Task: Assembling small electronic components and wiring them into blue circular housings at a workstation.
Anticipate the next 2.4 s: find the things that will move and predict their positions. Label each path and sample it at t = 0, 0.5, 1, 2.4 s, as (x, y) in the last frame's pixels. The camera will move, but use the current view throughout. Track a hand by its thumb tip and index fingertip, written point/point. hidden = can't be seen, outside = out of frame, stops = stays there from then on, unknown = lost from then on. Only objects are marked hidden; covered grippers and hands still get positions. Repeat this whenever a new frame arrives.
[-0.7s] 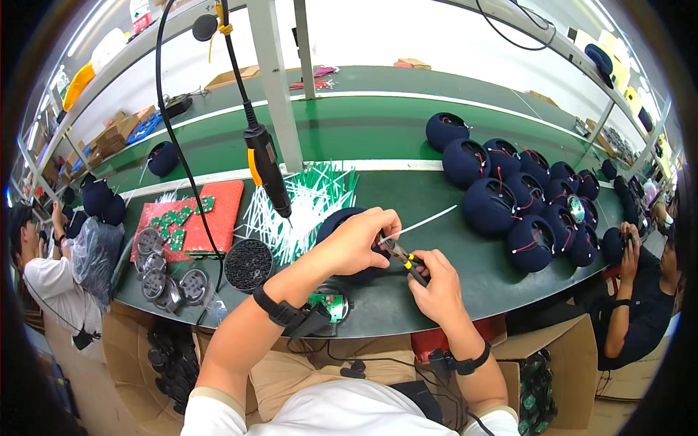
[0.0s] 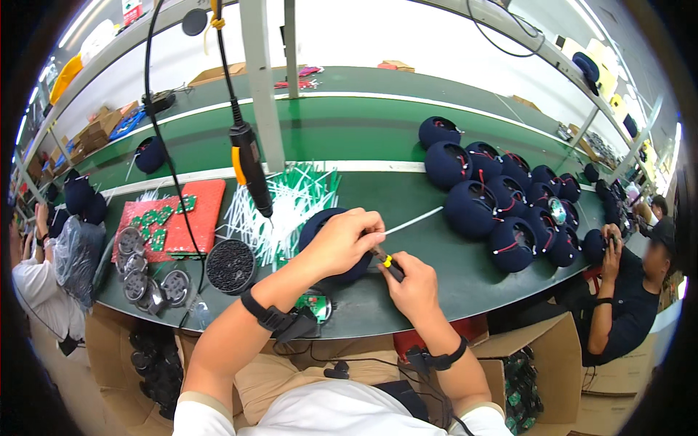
blue round housing with red wire: (333, 245) (336, 243) (341, 227) (377, 128)
yellow and black cutting pliers: (388, 264) (400, 250) hidden hidden
white zip tie tail: (413, 220) (354, 244) (299, 265) hidden
blue round housing with white zip tie: (149, 155) (149, 155) (149, 155) (172, 149)
left hand: (381, 237)/(377, 232) (284, 226)/(277, 227) (270, 295)/(267, 281) (157, 162)/(159, 159)
right hand: (380, 267)/(393, 261) (390, 266)/(407, 232) (359, 251)/(366, 225) (371, 199)/(383, 188)

